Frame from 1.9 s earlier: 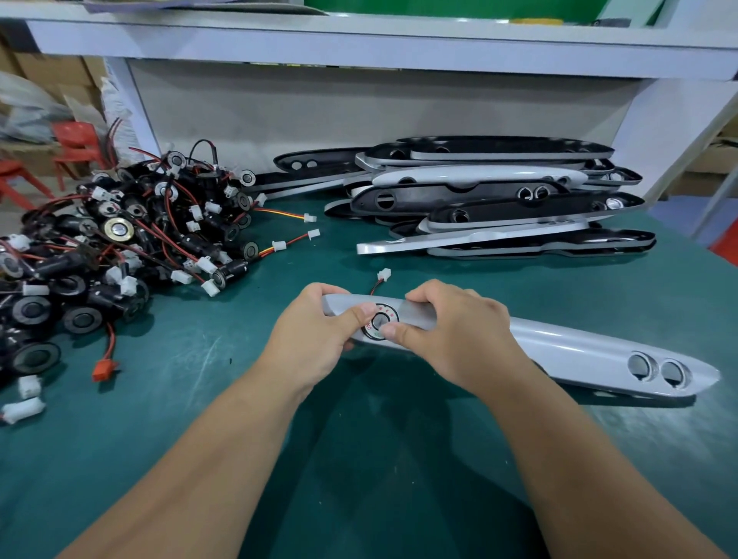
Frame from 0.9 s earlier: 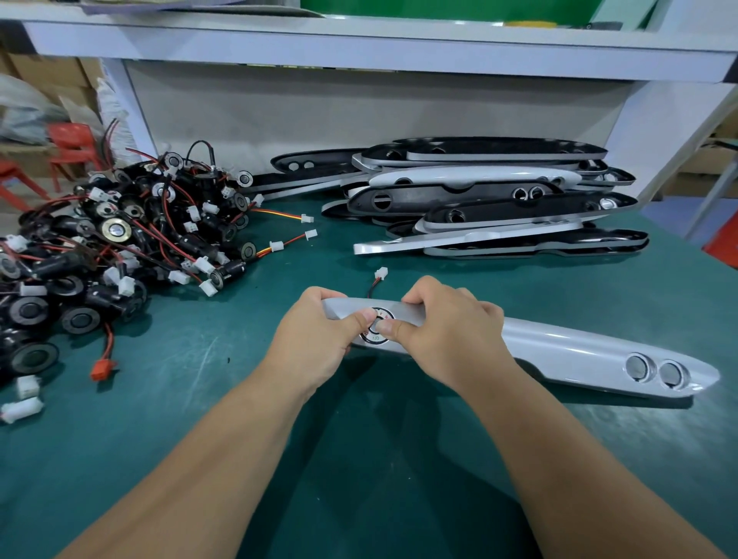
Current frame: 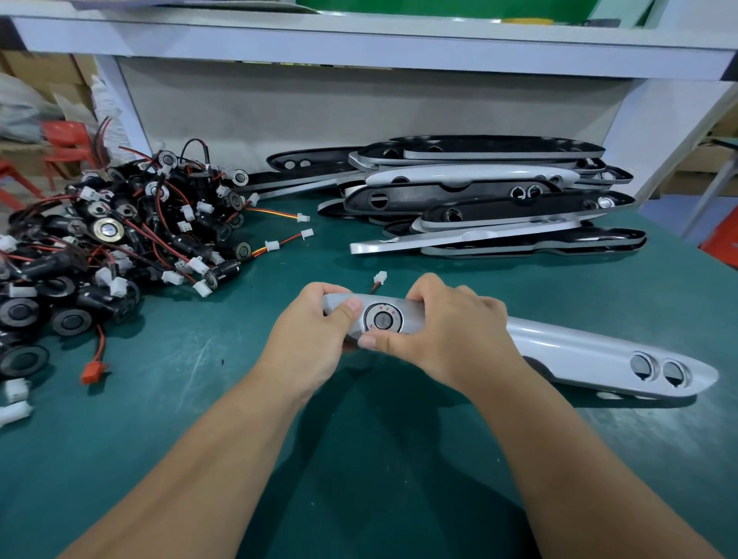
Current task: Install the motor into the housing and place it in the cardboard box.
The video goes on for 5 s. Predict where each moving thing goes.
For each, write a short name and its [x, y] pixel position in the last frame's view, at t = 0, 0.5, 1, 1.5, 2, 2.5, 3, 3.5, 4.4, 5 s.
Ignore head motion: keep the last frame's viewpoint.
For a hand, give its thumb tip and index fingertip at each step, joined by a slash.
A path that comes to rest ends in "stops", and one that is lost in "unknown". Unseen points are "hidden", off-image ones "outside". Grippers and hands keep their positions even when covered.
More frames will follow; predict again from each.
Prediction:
long silver plastic housing: [520, 345] [520, 343] [523, 347] [524, 346] [522, 346] [493, 334] [501, 336] [491, 336] [479, 304] hidden
round silver-faced motor with wire: [383, 320] [379, 318] [382, 323] [381, 322] [378, 321] [351, 311] [359, 311] [356, 319] [346, 293] hidden
left hand: [353, 293]/[353, 296] [348, 291]/[350, 290] [351, 293]/[351, 294] [350, 294]/[352, 292] [350, 293]/[350, 293] [356, 309]/[322, 276] [357, 308]/[332, 276] [360, 332]/[339, 283] [324, 277]/[328, 252] unknown
right hand: [362, 333]/[411, 307] [362, 332]/[410, 300] [363, 331]/[402, 311] [374, 319]/[397, 303] [372, 317]/[397, 302] [508, 379]/[528, 322] [532, 382]/[543, 327] [562, 385]/[576, 331] [587, 360]/[608, 303] unknown

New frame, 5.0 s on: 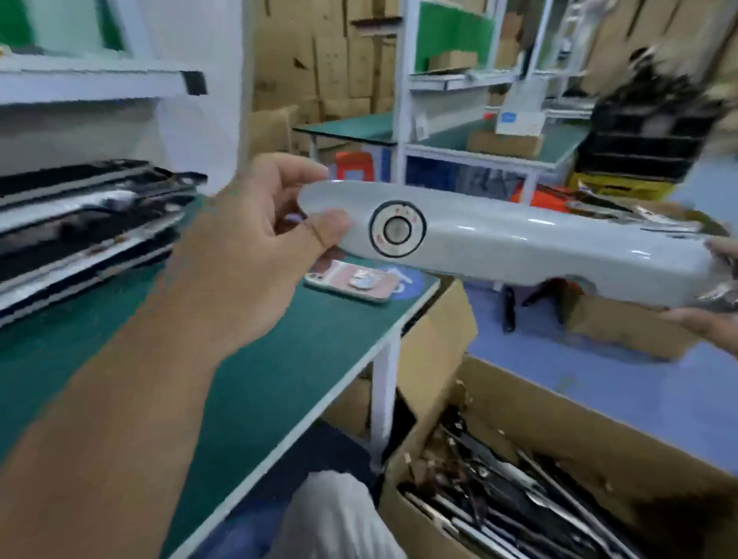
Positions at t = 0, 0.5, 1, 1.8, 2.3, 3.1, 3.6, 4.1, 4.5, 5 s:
long silver plastic housing: [536, 246] outside [597, 558] hidden hidden hidden hidden hidden hidden hidden
round silver-faced motor with wire: [397, 229] [582, 525] [523, 498] hidden hidden hidden hidden hidden hidden hidden
long silver plastic housing: [31, 297] [31, 297] [31, 297] [31, 297] [29, 303] outside [84, 383] [79, 398] [90, 367] [106, 348]
left hand: [340, 208]/[329, 175] [549, 489]/[551, 484] [484, 444]/[471, 420] outside outside outside outside outside unknown

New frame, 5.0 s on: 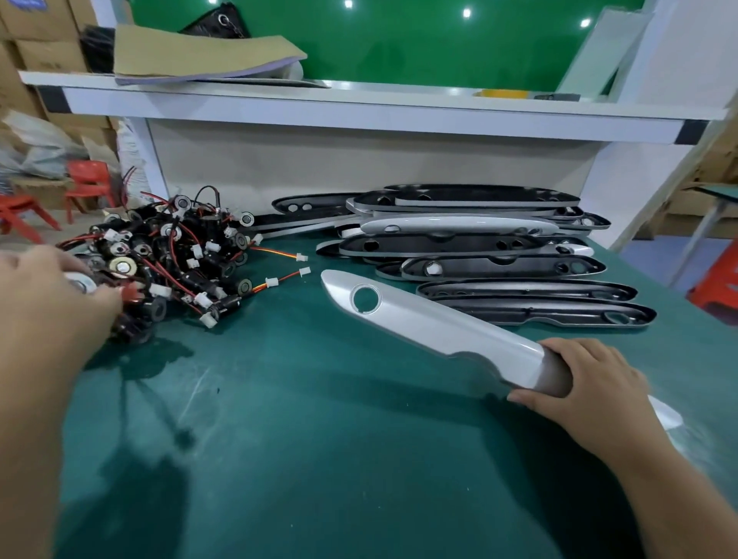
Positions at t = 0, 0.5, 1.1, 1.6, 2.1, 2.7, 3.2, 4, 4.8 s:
long silver plastic housing: [487, 343] [498, 340] [497, 338] [497, 339] [472, 338] [462, 349] [467, 352] [489, 365] [490, 370]
round silver-faced motor with wire: hidden [197, 245] [270, 275] [355, 290] [350, 304] [353, 315] [367, 315] [376, 341] [377, 348]
right hand: [506, 392]/[536, 348] [515, 383]/[547, 343] [510, 383]/[542, 346] [514, 382]/[545, 339] [501, 391]/[535, 341] [394, 337]/[396, 295] [349, 324]/[394, 310] [366, 341]/[387, 325] [355, 351]/[389, 334]

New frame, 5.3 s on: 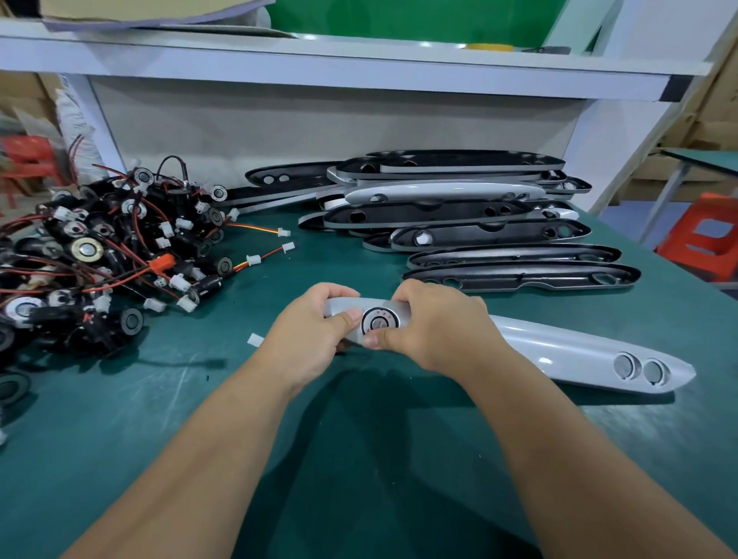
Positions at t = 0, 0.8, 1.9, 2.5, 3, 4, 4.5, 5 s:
long silver plastic housing: [511, 341] [519, 348] [510, 345] outside hidden hidden hidden hidden
round silver-faced motor with wire: [379, 324] [377, 327] [372, 324] [543, 286] hidden hidden hidden hidden
left hand: [355, 308]/[360, 299] [375, 329]/[358, 298] [374, 328]/[357, 294] [529, 275]/[543, 214] unknown
right hand: [359, 330]/[394, 308] [398, 358]/[413, 301] [509, 377]/[527, 318] outside unknown

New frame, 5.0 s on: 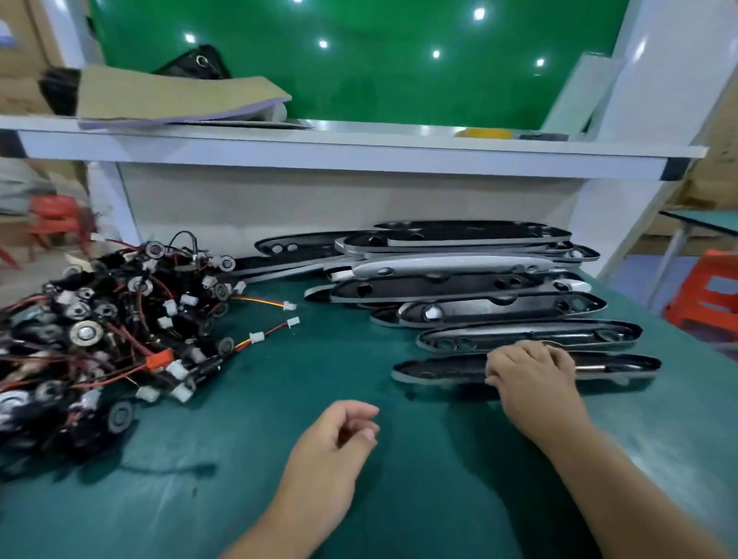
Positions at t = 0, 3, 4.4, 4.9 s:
long silver plastic housing: [526, 369] [487, 399] [488, 401] [502, 432]
round silver-faced motor with wire: hidden [200, 275] [341, 366] [362, 394]
left hand: [365, 434]/[382, 414] [218, 288]/[214, 245] [330, 370]/[317, 331] [345, 374]/[322, 351]
right hand: [488, 365]/[486, 372] [505, 442]/[533, 389] [517, 460]/[534, 387] [357, 408]/[337, 360]

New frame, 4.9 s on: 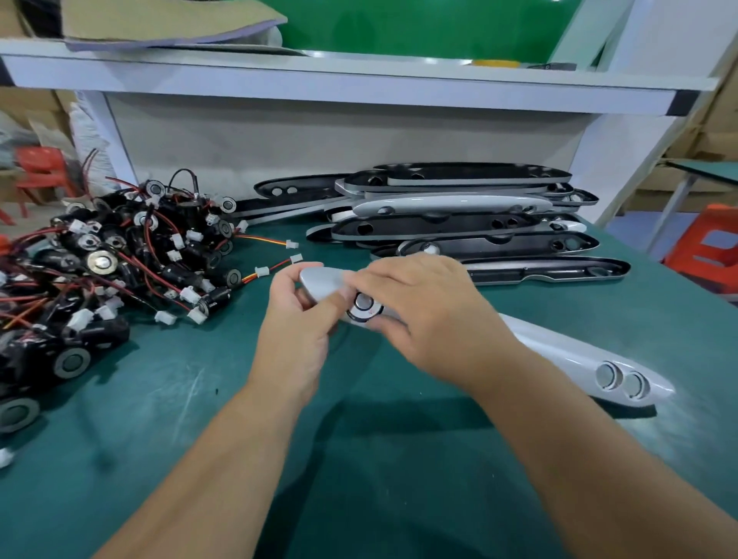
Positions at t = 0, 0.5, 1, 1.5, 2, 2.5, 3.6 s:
long silver plastic housing: [490, 332] [502, 338] [504, 345] [503, 349] [513, 351] [516, 352] [522, 355]
round silver-faced motor with wire: [364, 302] [376, 308] [376, 316] [372, 324] [383, 325] [389, 328] [392, 334]
left hand: [349, 286]/[327, 265] [363, 298]/[340, 268] [368, 306]/[346, 290] [357, 303]/[339, 298] [347, 302]/[351, 305] [355, 301]/[353, 306] [360, 309]/[358, 313]
right hand: [360, 311]/[342, 271] [360, 335]/[398, 288] [377, 323]/[410, 308] [368, 330]/[410, 312] [378, 331]/[415, 313] [375, 339]/[424, 324] [376, 343]/[422, 326]

